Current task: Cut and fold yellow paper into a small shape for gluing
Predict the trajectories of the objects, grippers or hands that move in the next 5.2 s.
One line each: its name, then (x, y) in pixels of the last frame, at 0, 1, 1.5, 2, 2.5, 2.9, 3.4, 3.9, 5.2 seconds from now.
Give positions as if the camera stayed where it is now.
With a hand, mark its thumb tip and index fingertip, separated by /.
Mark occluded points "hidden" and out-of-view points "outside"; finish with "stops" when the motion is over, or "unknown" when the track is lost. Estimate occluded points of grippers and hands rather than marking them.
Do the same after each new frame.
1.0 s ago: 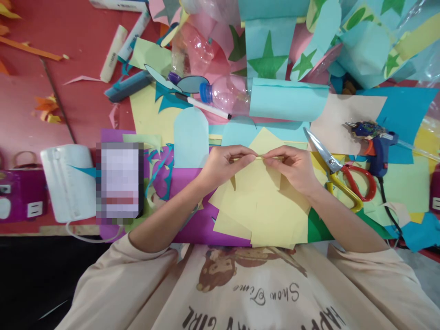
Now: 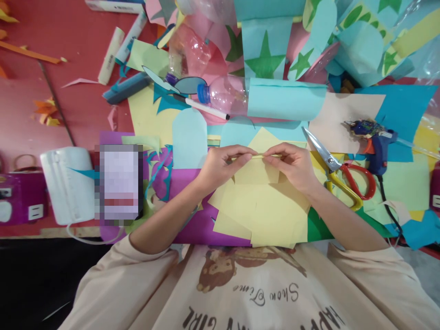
small folded yellow paper: (257, 169) (259, 166) (265, 164) (272, 166) (274, 166) (272, 165) (274, 163) (276, 163) (272, 161)
left hand: (253, 155)/(256, 156) (258, 161)/(259, 153) (254, 164)/(258, 150) (256, 168)/(258, 151) (264, 201)/(271, 142) (264, 195)/(263, 142) unknown
right hand: (264, 159)/(264, 158) (263, 159)/(266, 158) (264, 155)/(267, 157) (256, 159)/(269, 165) (261, 162)/(263, 160) (257, 166)/(259, 166) (260, 163)/(262, 165) (262, 161)/(263, 165) (263, 158)/(269, 167)

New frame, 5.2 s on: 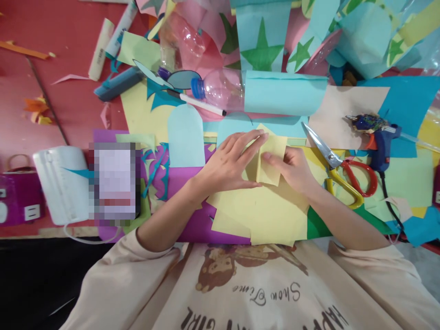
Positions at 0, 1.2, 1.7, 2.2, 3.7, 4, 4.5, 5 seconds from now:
left hand: (266, 187)/(271, 138) (264, 189)/(259, 132) (265, 194)/(260, 133) (264, 196)/(260, 129) (266, 191)/(265, 132) (265, 186)/(262, 132) (264, 188)/(261, 132) (259, 175)/(264, 133)
right hand: (261, 155)/(267, 164) (259, 157)/(263, 168) (256, 161)/(264, 170) (258, 160)/(267, 172) (255, 165)/(262, 172) (256, 163)/(261, 172) (260, 157)/(274, 174) (256, 162)/(269, 171)

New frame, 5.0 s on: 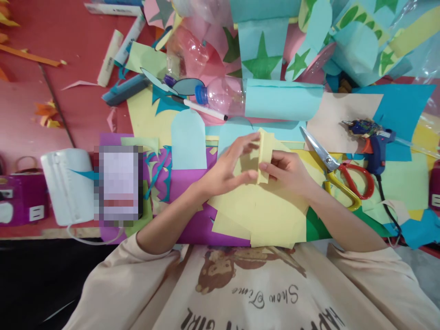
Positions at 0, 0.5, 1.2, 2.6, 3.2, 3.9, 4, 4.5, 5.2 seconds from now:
small folded yellow paper: (265, 156) (258, 162) (254, 156) (253, 157) (255, 160) (253, 158) (252, 157) (249, 152) (240, 142)
blue hot glue gun: (375, 140) (375, 140) (377, 137) (313, 140) (311, 145) (308, 146) (307, 147) (303, 149) (298, 153)
left hand: (259, 177)/(264, 137) (260, 164)/(251, 164) (251, 158)/(247, 158) (251, 158)/(245, 157) (253, 163)/(248, 161) (253, 161)/(246, 158) (253, 159)/(246, 158) (250, 153)/(243, 154) (241, 141)/(234, 145)
right hand: (256, 165)/(269, 174) (249, 173)/(266, 178) (354, 152)/(377, 147) (291, 150)/(294, 157) (287, 154)/(295, 162) (285, 155)/(295, 164) (285, 156)/(295, 165) (282, 162)/(294, 168) (282, 165)/(296, 173)

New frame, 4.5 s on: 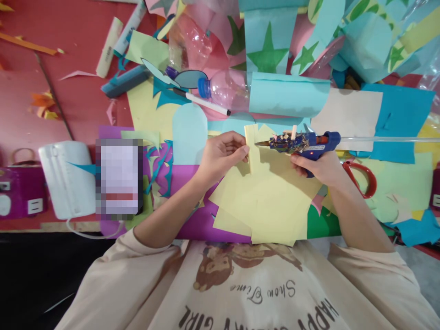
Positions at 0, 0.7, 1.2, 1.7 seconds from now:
small folded yellow paper: (252, 148) (244, 138) (235, 130) (245, 138)
left hand: (253, 149)/(245, 150) (245, 137)/(237, 140) (234, 127)/(229, 133) (246, 137)/(238, 141)

